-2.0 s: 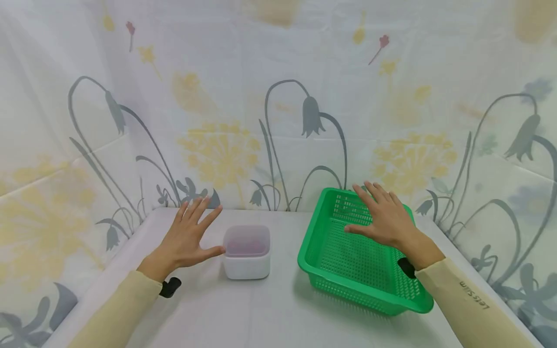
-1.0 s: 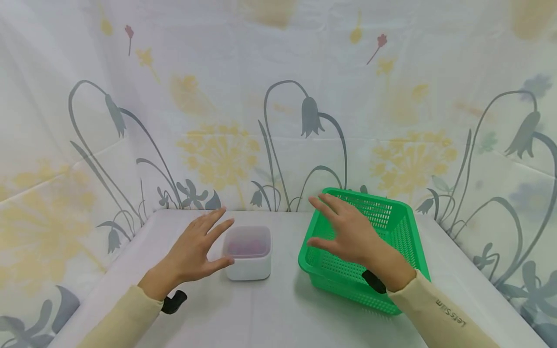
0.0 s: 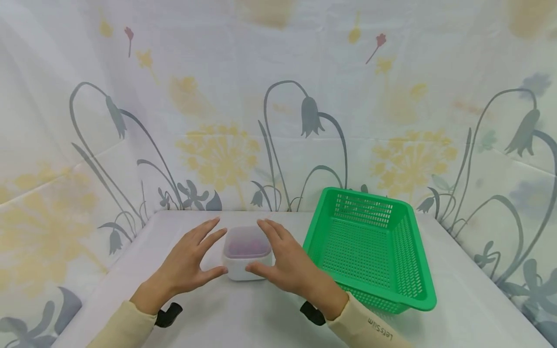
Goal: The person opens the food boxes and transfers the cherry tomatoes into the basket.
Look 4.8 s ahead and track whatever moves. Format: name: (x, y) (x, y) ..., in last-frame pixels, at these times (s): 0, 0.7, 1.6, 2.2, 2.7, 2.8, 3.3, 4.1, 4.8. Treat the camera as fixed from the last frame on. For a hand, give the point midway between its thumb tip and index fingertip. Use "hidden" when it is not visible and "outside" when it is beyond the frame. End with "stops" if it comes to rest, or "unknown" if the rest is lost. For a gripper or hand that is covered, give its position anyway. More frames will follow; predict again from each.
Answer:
left hand: (230, 249) (226, 249) (233, 246) (234, 255) (236, 257) (236, 256) (238, 252) (239, 254) (257, 251)
right hand: (254, 242) (258, 241) (266, 246) stops

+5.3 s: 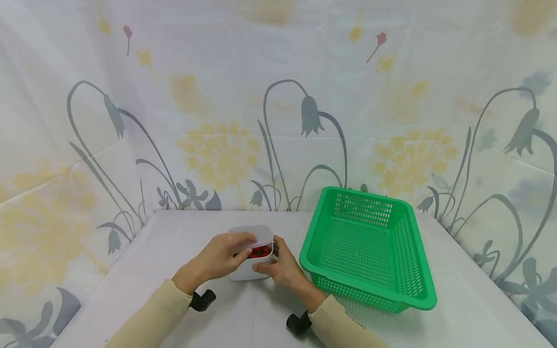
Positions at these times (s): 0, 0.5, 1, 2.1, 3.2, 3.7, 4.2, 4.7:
translucent plastic lid: (250, 236) (249, 234) (249, 233) (237, 215) (207, 206) (205, 220) (202, 230) (202, 238)
left hand: (257, 246) (256, 241) (254, 235) (247, 215) (214, 202) (199, 208) (194, 216) (197, 225)

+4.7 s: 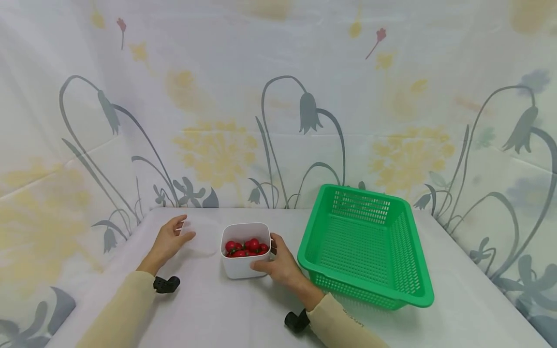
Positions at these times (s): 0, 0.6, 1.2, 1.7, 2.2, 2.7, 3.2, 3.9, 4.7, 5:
left hand: (194, 223) (193, 231) (195, 230) (223, 224) (246, 227) (240, 232) (237, 241) stops
right hand: (262, 246) (261, 246) (261, 246) (261, 247) (261, 247) (261, 246) (260, 240) (244, 230) (247, 243) (248, 243)

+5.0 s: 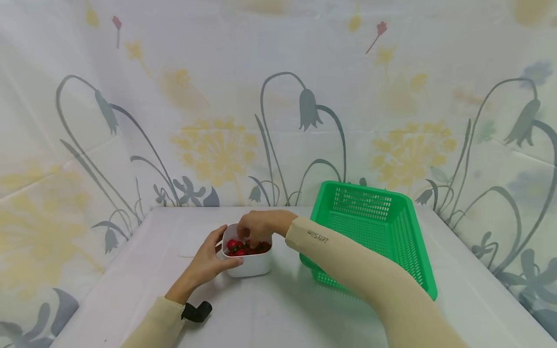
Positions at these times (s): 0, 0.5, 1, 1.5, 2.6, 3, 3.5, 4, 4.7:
red cherry tomato: hidden hidden (251, 246) (251, 239) (299, 194) (335, 201) (335, 213) (337, 219) (342, 224)
right hand: (250, 242) (254, 248) (255, 250) (253, 242) (299, 198) (333, 202) (334, 213) (336, 221) (337, 219)

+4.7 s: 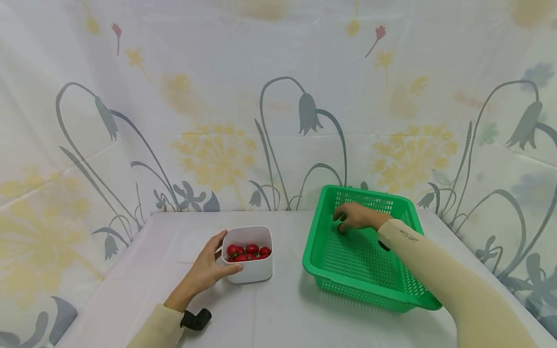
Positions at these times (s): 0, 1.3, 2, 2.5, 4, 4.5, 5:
red cherry tomato: (232, 249) (232, 249) (232, 249) (232, 249) (243, 247) (244, 244) (255, 220)
right hand: (338, 223) (287, 208) (247, 236) (238, 249) (247, 253) (245, 251) (255, 227)

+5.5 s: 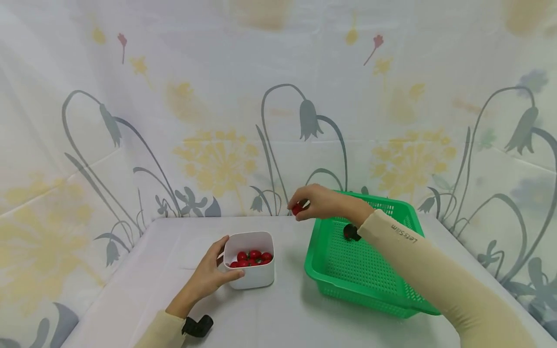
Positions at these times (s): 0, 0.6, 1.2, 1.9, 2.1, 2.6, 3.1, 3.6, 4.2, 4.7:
red cherry tomato: (297, 208) (336, 218) (340, 228) (338, 235) stops
right hand: (295, 215) (333, 220) (337, 230) (336, 234) (335, 230) (318, 214) (288, 217) (260, 229) (244, 250) (239, 262)

